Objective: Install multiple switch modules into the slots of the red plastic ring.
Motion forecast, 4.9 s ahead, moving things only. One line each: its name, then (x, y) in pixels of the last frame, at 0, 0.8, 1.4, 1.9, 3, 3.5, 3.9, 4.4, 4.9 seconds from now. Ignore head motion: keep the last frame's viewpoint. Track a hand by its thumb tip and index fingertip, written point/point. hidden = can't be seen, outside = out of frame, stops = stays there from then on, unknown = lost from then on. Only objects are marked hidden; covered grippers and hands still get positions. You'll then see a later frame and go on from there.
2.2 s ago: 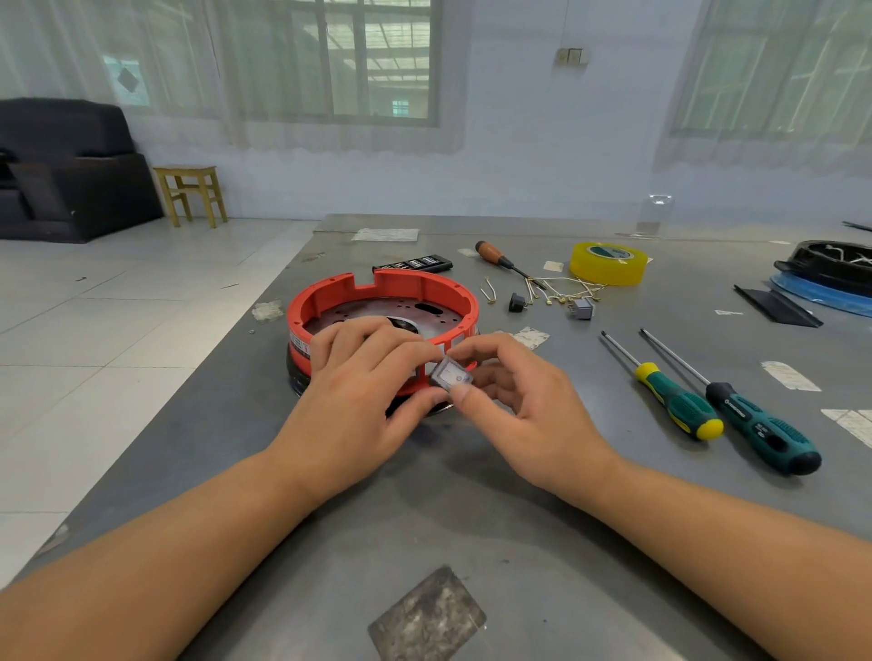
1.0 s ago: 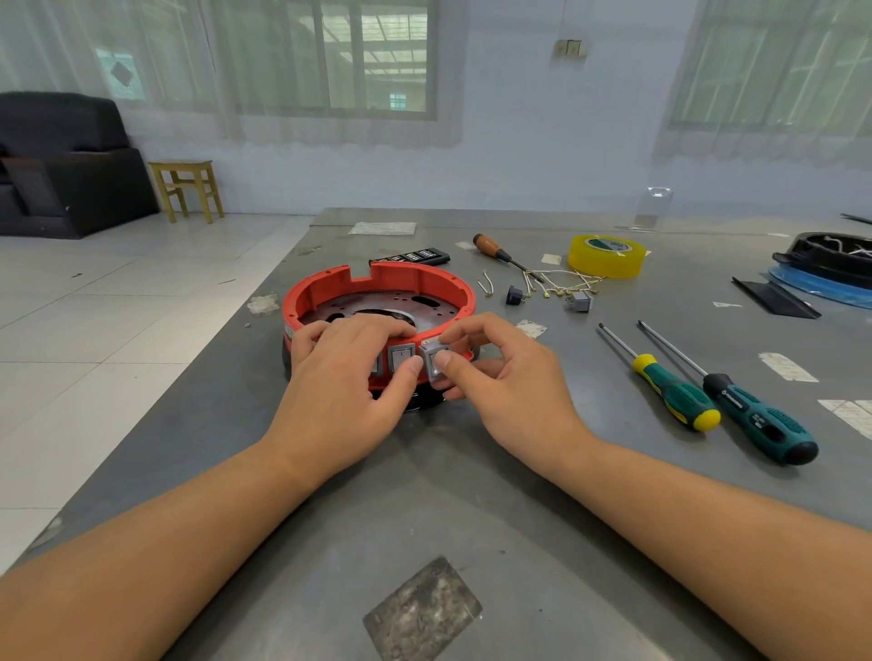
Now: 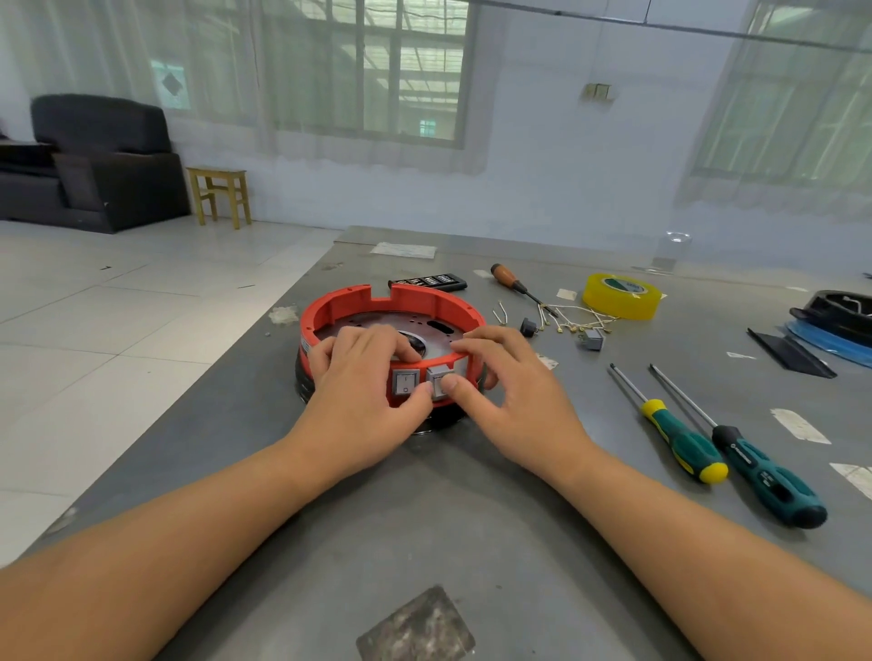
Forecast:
red plastic ring with metal base: (392, 346) (408, 352) (410, 353) (411, 354) (412, 350) (407, 350) stops
gray switch module: (441, 382) (414, 389) (413, 388) (415, 388) (426, 380) (420, 383) (415, 384) (414, 387) (414, 392)
gray switch module: (590, 341) (590, 341) (590, 341) (590, 341) hidden hidden (517, 403) (478, 406) (459, 397)
left hand: (431, 386)/(416, 363) (401, 383)/(407, 363) (384, 372)/(401, 349) (388, 372)/(389, 365) (421, 379)/(432, 359) (421, 380)/(429, 358) (414, 381)/(425, 358) (455, 406)/(451, 372) (442, 406)/(449, 375)
right hand: (445, 375)/(450, 343) (431, 381)/(436, 361) (435, 379)/(439, 361) (435, 374)/(440, 364) (555, 348)/(588, 330) (544, 364)/(542, 348) (491, 408)/(502, 374) (453, 417)/(470, 385) (457, 414)/(465, 374)

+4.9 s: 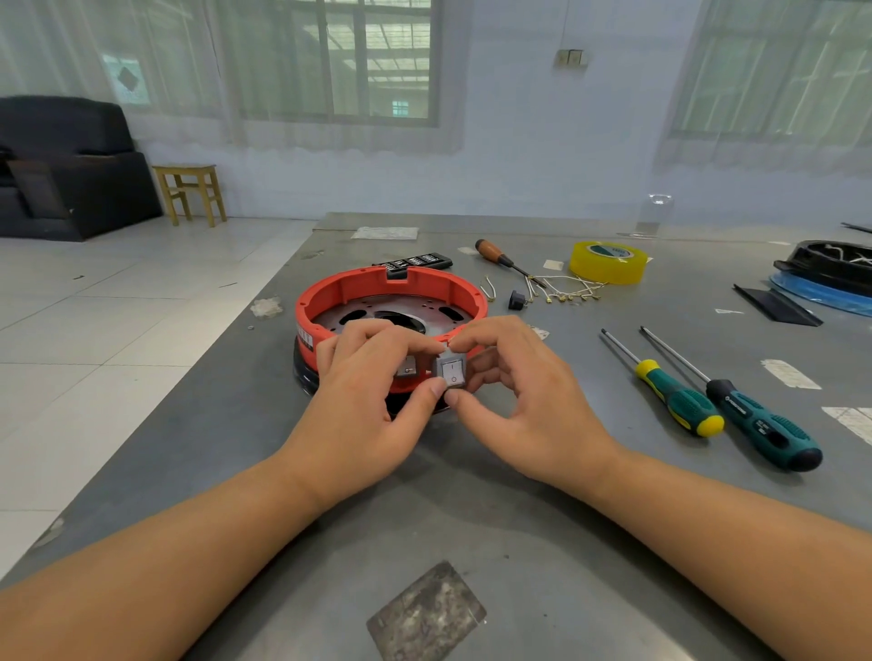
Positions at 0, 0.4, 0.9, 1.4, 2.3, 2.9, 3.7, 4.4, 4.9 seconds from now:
red plastic ring with metal base: (392, 331) (392, 331) (391, 332) (392, 332) (392, 332) (391, 333) (403, 340) stops
gray switch module: (406, 365) (406, 365) (406, 365) (406, 365) (406, 365) (406, 365) (406, 365) (406, 365) (391, 381)
gray switch module: (451, 369) (446, 364) (443, 364) (442, 362) (440, 363) (440, 363) (424, 377) stops
left hand: (435, 382)/(440, 351) (428, 371)/(424, 337) (421, 367)/(415, 338) (430, 365)/(413, 341) (424, 360)/(412, 343) (425, 363)/(412, 343) (409, 380)/(399, 357) (407, 375)/(398, 359) (380, 359)/(375, 349)
right hand: (451, 389)/(456, 348) (453, 374)/(452, 345) (451, 370)/(448, 343) (451, 364)/(454, 347) (444, 364)/(452, 350) (444, 367)/(452, 353) (446, 370)/(438, 343) (438, 371)/(443, 348) (438, 363)/(446, 352)

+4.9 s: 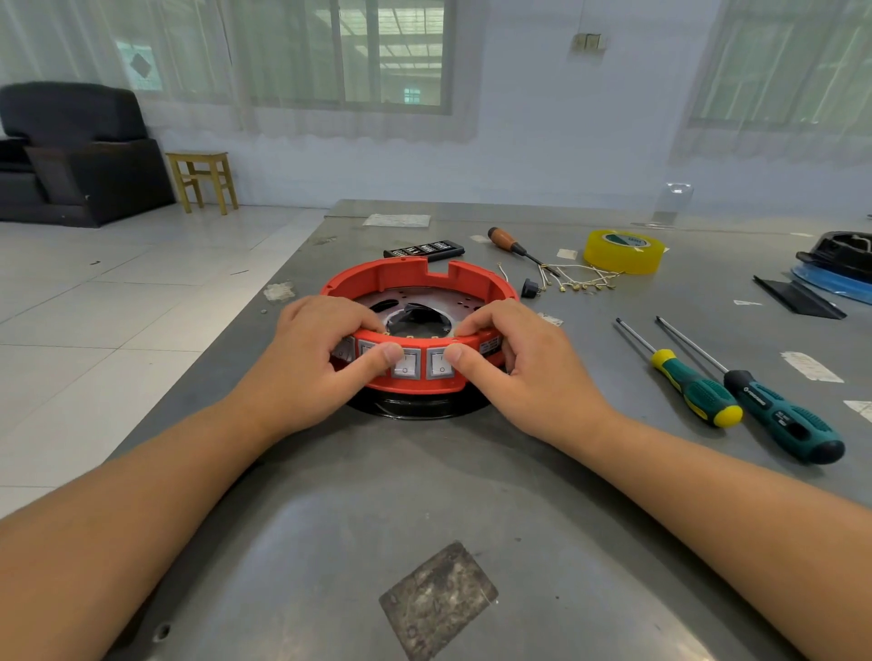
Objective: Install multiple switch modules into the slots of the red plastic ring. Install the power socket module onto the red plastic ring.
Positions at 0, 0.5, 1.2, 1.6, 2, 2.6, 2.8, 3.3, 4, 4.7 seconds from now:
red plastic ring with metal base: (420, 328) (422, 332) (429, 330) (432, 332) (430, 328) (414, 334) (417, 346) (396, 327) stops
gray switch module: (406, 363) (445, 369) (450, 363) (450, 363) (383, 356) (352, 309) (343, 293) (360, 275) (377, 276) (377, 276)
gray switch module: (440, 363) (478, 367) (482, 359) (481, 361) (418, 365) (384, 329) (372, 316) (342, 284) (358, 280) (358, 280)
black power socket module: (530, 288) (530, 288) (530, 288) (530, 288) (530, 288) (530, 288) (530, 288) (530, 288) (523, 288) (511, 323)
left hand: (394, 342)/(388, 333) (440, 351)/(412, 352) (391, 340)/(393, 336) (382, 336)/(380, 331) (414, 359)/(412, 347) (446, 351)/(422, 375) (375, 314)/(341, 369) (440, 352)/(430, 356) (414, 339)/(402, 359) (412, 348)/(405, 360)
right hand: (452, 347)/(460, 337) (457, 344)/(487, 338) (487, 340)/(488, 336) (483, 341)/(490, 336) (492, 346)/(488, 308) (455, 386)/(474, 341) (494, 379)/(486, 324) (446, 391)/(455, 330) (524, 296)/(525, 271) (517, 327)/(507, 299)

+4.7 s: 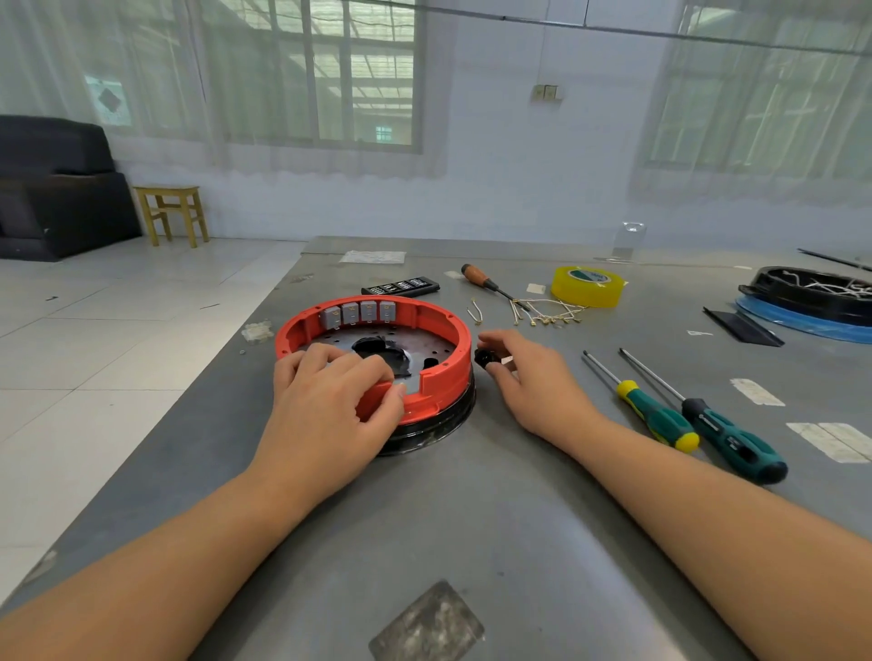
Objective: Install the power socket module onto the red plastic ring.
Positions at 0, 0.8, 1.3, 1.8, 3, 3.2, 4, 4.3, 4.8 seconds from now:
black power socket module: (486, 358) (481, 401) (470, 416) (454, 417) (415, 382) (414, 385) (421, 387) (421, 391) (421, 394)
left hand: (393, 387)/(386, 399) (401, 396)/(388, 406) (455, 424)/(451, 392) (442, 417)/(424, 408) (397, 403)/(388, 386) (403, 404)/(395, 377) (411, 445)/(408, 367) (409, 436)/(406, 373) (410, 430)/(404, 375)
right hand: (492, 363)/(481, 335) (491, 420)/(483, 370) (474, 440)/(468, 390) (468, 431)/(454, 401) (428, 379)/(416, 363) (428, 383)/(419, 364) (435, 430)/(427, 360) (434, 432)/(430, 373) (434, 430)/(430, 374)

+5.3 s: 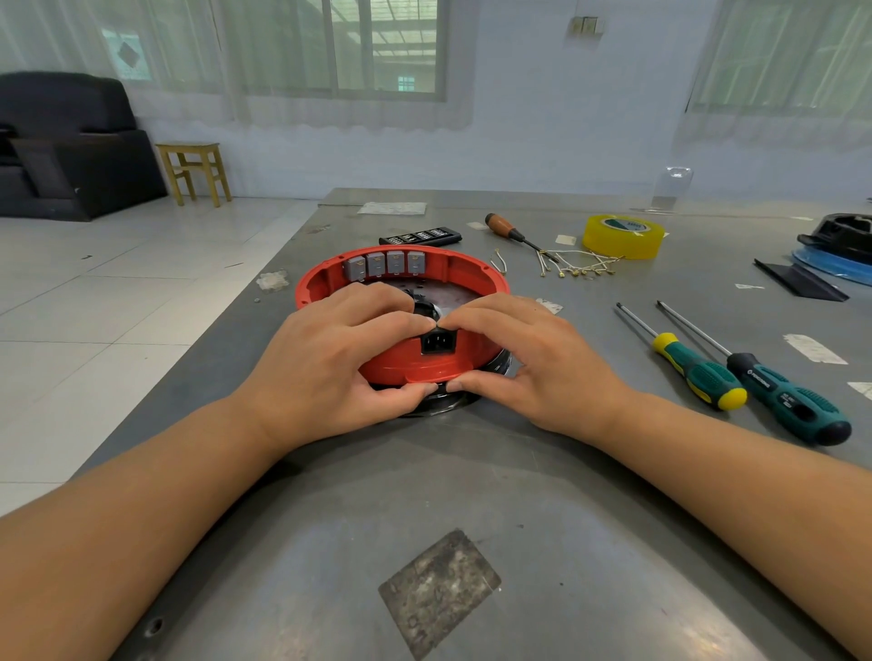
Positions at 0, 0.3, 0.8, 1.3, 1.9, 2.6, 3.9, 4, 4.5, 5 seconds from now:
red plastic ring with metal base: (403, 322) (403, 322) (403, 321) (403, 320) (414, 322) (438, 321) (438, 318) (429, 313) (424, 330) (410, 329)
gray switch module: (376, 264) (376, 264) (376, 264) (376, 264) (376, 263) (364, 276) (361, 272) (377, 256) (418, 256) (458, 263)
gray switch module: (357, 268) (357, 268) (357, 268) (357, 268) (358, 265) (355, 285) (350, 286) (360, 266) (396, 259) (439, 259)
black power socket module: (437, 341) (438, 345) (438, 346) (438, 345) (450, 340) hidden hidden (494, 332) (421, 373) (373, 341)
left hand: (425, 375)/(423, 322) (427, 375)/(418, 331) (427, 379)/(422, 328) (425, 379)/(422, 326) (396, 323)/(400, 301) (401, 348)/(378, 334) (384, 333)/(392, 324) (349, 297)/(351, 283) (334, 284)/(333, 264) (333, 322)/(342, 279)
right hand: (452, 374)/(447, 320) (452, 375)/(445, 324) (451, 377)/(444, 327) (452, 378)/(444, 327) (466, 371)/(456, 321) (473, 367)/(488, 315) (527, 288)/(501, 286) (519, 311)/(500, 300) (481, 357)/(481, 351) (454, 357)/(486, 267)

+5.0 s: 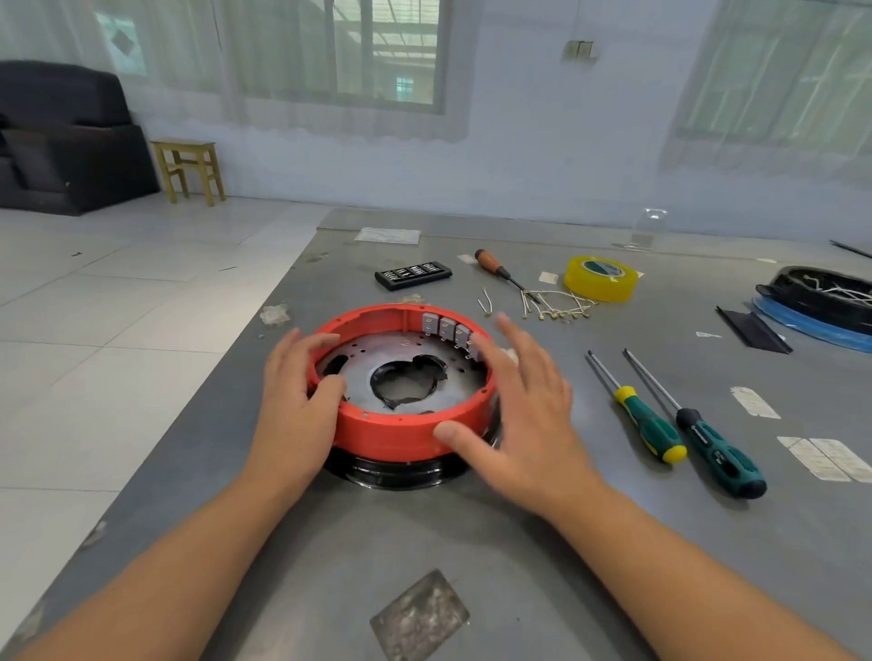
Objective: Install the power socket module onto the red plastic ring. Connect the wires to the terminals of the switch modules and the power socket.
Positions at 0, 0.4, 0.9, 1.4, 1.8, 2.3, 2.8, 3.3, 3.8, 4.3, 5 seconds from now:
red plastic ring with metal base: (403, 388) (412, 358) (398, 300) (394, 292) (384, 280) (373, 275) (344, 267) (350, 266) stops
gray switch module: (447, 328) (459, 298) (421, 221) (409, 207) (403, 201) (387, 198) (352, 190) (359, 189) (361, 190) (360, 190) (369, 192)
gray switch module: (431, 323) (443, 293) (398, 219) (385, 205) (381, 199) (363, 197) (331, 192) (338, 190) (339, 190) (339, 191) (348, 192)
black power socket module: (370, 394) (340, 370) (362, 374) (367, 380) (370, 369) (367, 368) (363, 353) stops
short white wire with terminals: (482, 307) (482, 307) (482, 307) (482, 307) (482, 307) (482, 307) (482, 307) (475, 306) (461, 310) (439, 359) (449, 380)
left hand: (336, 378)/(345, 338) (343, 327)/(348, 329) (351, 325)/(354, 324) (357, 351)/(356, 355) (355, 330)/(324, 331) (347, 337)/(323, 320) (337, 329)/(318, 318) (339, 328)/(315, 316) (339, 327)/(311, 317) stops
right hand: (440, 420)/(470, 337) (481, 349)/(478, 328) (475, 310)/(482, 269) (473, 284)/(483, 252) (452, 300)/(453, 300) (431, 317)/(435, 308) (467, 330)/(482, 327) (491, 308)/(495, 305) (480, 308)/(482, 301) (462, 360)/(453, 357) (473, 372)/(468, 373)

